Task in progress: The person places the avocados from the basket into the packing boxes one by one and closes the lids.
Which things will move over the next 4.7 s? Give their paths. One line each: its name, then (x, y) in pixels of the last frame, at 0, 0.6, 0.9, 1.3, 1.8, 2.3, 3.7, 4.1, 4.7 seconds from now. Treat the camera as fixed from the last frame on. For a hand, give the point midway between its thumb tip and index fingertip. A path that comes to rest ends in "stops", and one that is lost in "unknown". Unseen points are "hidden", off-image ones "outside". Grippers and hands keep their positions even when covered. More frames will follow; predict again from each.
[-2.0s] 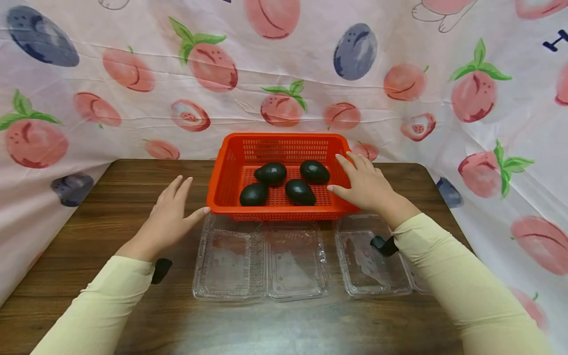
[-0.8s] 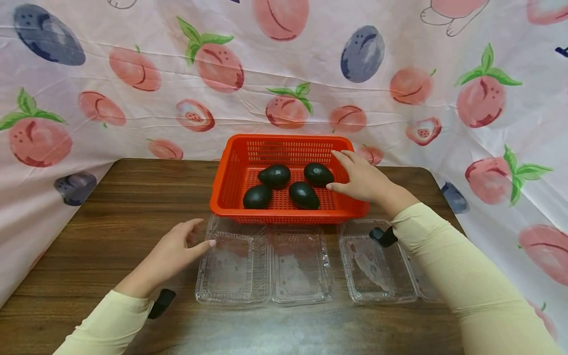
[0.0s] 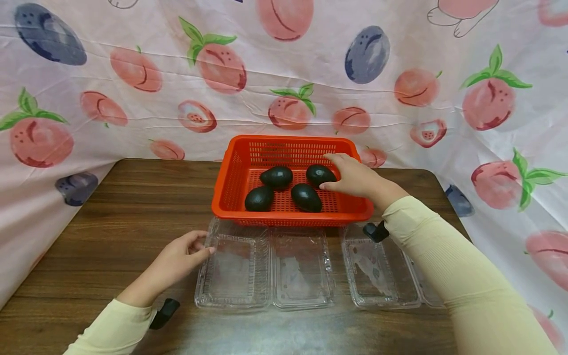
left hand: (204, 242) (204, 247) (204, 253) (206, 255) stops
right hand: (313, 172) (307, 171) (306, 174) (300, 181) (297, 183) (295, 183) (289, 190) stops

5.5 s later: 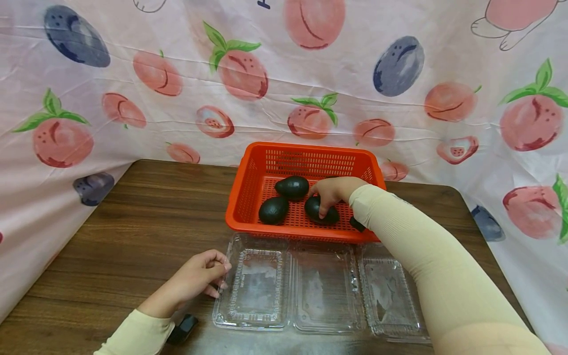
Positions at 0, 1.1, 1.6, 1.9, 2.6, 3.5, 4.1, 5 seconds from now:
dark green avocado: (321, 211) (324, 188) (328, 182) (330, 181) (320, 194) (285, 231) (267, 253) (260, 258)
right hand: (303, 206) (309, 187) (313, 181) (314, 179) (304, 194) (270, 230) (252, 252) (246, 258)

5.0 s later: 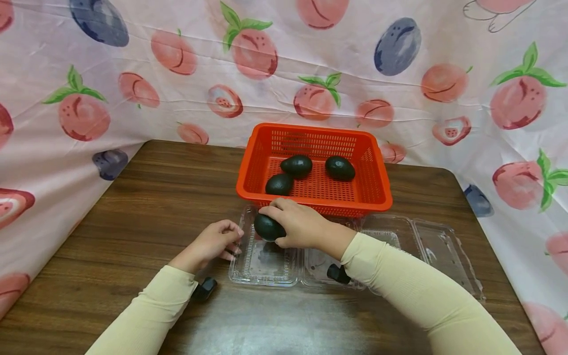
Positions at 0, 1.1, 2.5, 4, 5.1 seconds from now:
right hand: (258, 227) (257, 232) (256, 235) (260, 229) (273, 188)

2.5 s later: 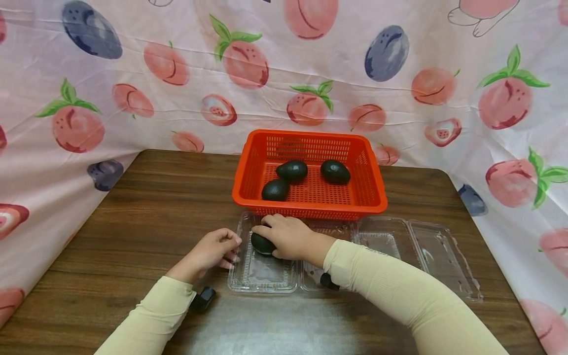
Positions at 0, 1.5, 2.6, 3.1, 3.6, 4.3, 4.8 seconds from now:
right hand: (253, 241) (256, 235) (268, 193) (277, 173) (284, 156) (298, 143) (303, 139)

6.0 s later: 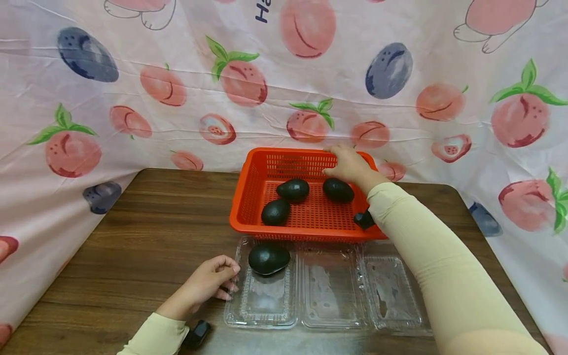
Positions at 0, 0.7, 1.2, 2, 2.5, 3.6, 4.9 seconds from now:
dark green avocado: (338, 191) (338, 191) (338, 191) (337, 189) (336, 189) (336, 184) (331, 168)
right hand: (313, 160) (316, 168) (321, 174) (322, 180) (323, 184) (323, 182) (317, 168)

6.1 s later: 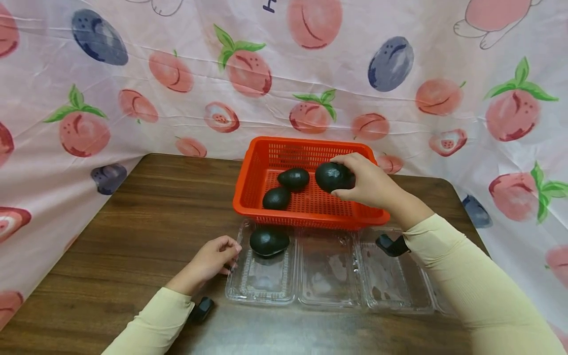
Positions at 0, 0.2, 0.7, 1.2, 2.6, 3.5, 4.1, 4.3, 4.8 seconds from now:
dark green avocado: (335, 178) (335, 187) (325, 211) (310, 231) (266, 267) (263, 273) (261, 275) stops
right hand: (321, 178) (321, 188) (312, 211) (294, 231) (253, 264) (252, 269) (249, 273) stops

